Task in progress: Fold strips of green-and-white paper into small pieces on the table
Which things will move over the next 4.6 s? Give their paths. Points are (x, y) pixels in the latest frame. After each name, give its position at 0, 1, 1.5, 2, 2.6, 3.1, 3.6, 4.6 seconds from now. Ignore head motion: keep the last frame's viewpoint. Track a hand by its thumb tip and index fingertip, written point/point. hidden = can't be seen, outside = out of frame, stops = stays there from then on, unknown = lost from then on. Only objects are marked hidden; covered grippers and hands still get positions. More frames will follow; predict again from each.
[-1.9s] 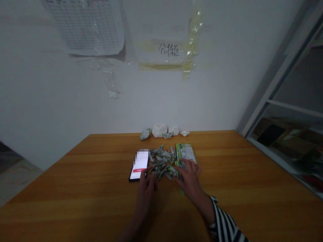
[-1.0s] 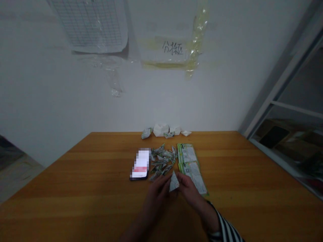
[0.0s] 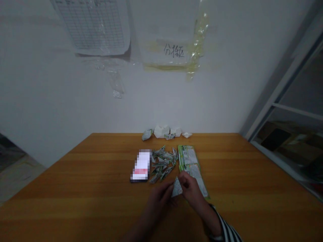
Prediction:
small folded green-and-white paper: (177, 188) (167, 186) (168, 186) (171, 184) (170, 184) (171, 186) (174, 190) (176, 182)
left hand: (174, 187)/(178, 185) (168, 191)/(170, 179) (170, 190)/(169, 174) (171, 194)/(174, 175) (170, 188)/(171, 175) (169, 193)/(174, 183) (171, 191)/(177, 186) (172, 191)/(172, 188)
right hand: (180, 182)/(181, 186) (171, 192)/(168, 183) (171, 188)/(165, 185) (174, 187)/(169, 188) (170, 186)/(173, 186) (170, 189)/(167, 191) (174, 184)/(171, 192) (185, 177)/(180, 180)

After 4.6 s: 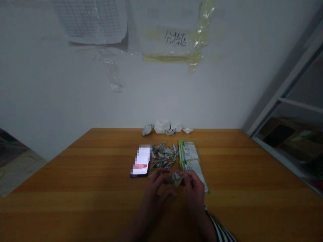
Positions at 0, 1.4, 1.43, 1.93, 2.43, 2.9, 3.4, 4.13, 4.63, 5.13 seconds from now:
small folded green-and-white paper: (176, 178) (172, 180) (173, 180) (172, 181) (167, 173) (170, 188) (171, 176) hidden hidden hidden
green-and-white printed paper sheet: (195, 175) (195, 175) (195, 175) (195, 175) (195, 175) (193, 180) (195, 170) (172, 177) (175, 169) (172, 171)
left hand: (172, 187)/(172, 184) (170, 184)/(169, 188) (171, 184)/(169, 187) (165, 174)/(165, 171) (159, 175)/(163, 178) (159, 173)/(161, 162) (177, 191)/(181, 182) (166, 175)/(168, 172) (163, 174)/(172, 170) (165, 173)/(170, 174)
right hand: (186, 173)/(180, 176) (177, 180)/(175, 182) (177, 180)/(175, 181) (180, 176)/(178, 171) (188, 169)/(186, 164) (199, 177)/(201, 160) (201, 164)/(198, 163) (188, 174)/(184, 159) (183, 174)/(184, 181) (180, 176)/(177, 176)

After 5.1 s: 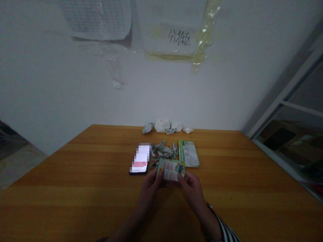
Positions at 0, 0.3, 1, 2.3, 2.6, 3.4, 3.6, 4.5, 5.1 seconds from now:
green-and-white printed paper sheet: (171, 170) (172, 171) (172, 171) (172, 182) (177, 176) (168, 174) (172, 171) (174, 173) (173, 175)
left hand: (165, 171)/(169, 173) (165, 172)/(169, 173) (164, 172)/(168, 176) (172, 178)/(172, 189) (171, 179)/(171, 191) (165, 173)/(167, 179) (166, 172)/(167, 166) (171, 177)/(170, 176) (168, 175)/(168, 171)
right hand: (179, 175)/(176, 175) (179, 175)/(178, 179) (179, 174)/(183, 167) (178, 176)/(172, 177) (184, 172)/(179, 175) (178, 180)/(173, 171) (180, 177)/(176, 178) (178, 176)/(177, 182) (177, 178)/(183, 187)

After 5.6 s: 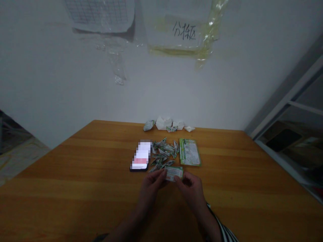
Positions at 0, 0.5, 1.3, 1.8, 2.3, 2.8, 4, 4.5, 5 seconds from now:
green-and-white printed paper sheet: (174, 174) (178, 190) (178, 185) (172, 188) (172, 188) (173, 183) (169, 188) (167, 192) (168, 194)
left hand: (168, 173)/(170, 171) (176, 183)/(179, 184) (176, 181)/(171, 186) (169, 176)/(163, 173) (173, 178)/(175, 185) (171, 176)/(171, 185) (170, 176)/(172, 184) (171, 180)/(169, 188) (174, 184)/(168, 179)
right hand: (176, 178)/(181, 186) (176, 179)/(173, 183) (181, 179)/(178, 183) (175, 177)/(176, 189) (176, 176)/(177, 185) (179, 173)/(181, 184) (177, 177)/(168, 175) (173, 193)/(166, 178) (173, 195)/(169, 185)

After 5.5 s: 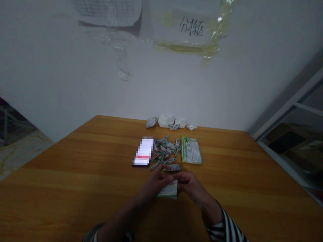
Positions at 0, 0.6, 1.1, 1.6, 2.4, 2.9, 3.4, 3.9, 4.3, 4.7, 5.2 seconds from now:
green-and-white printed paper sheet: (170, 189) (170, 178) (170, 181) (172, 180) (174, 183) (173, 184) (174, 189) (173, 183) (173, 179) (171, 172) (173, 172)
left hand: (175, 177)/(170, 171) (177, 185)/(174, 178) (169, 170)/(169, 177) (171, 173)/(170, 179) (172, 174)/(172, 172) (172, 177)/(173, 181) (172, 180)/(173, 186) (170, 178)/(169, 184) (170, 173)/(166, 179) (166, 166)/(170, 175) (170, 170)/(173, 168)
right hand: (173, 188)/(169, 180) (176, 176)/(176, 177) (173, 177)/(174, 178) (175, 175)/(173, 177) (176, 174)/(179, 181) (173, 177)/(176, 186) (176, 174)/(179, 185) (173, 177)/(174, 187) (171, 179)/(171, 186) (176, 178)/(172, 177) (172, 179)/(169, 180)

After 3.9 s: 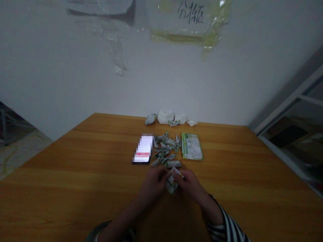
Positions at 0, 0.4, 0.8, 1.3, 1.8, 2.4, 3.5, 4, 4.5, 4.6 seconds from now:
green-and-white printed paper sheet: (174, 180) (173, 175) (171, 169) (174, 168) (176, 167) stops
left hand: (171, 175)/(169, 181) (171, 170)/(167, 176) (166, 163)/(170, 172) (170, 167)/(174, 165) (174, 173)/(177, 161) (172, 174)/(175, 160) (172, 169)/(170, 158) stops
right hand: (173, 174)/(174, 184) (172, 176)/(172, 183) (177, 175)/(173, 174) (173, 176)/(170, 176) (176, 169)/(175, 175) (175, 168)/(174, 173) (181, 165)/(173, 168) (177, 168)/(171, 173) (181, 164)/(173, 173) (181, 165)/(172, 175)

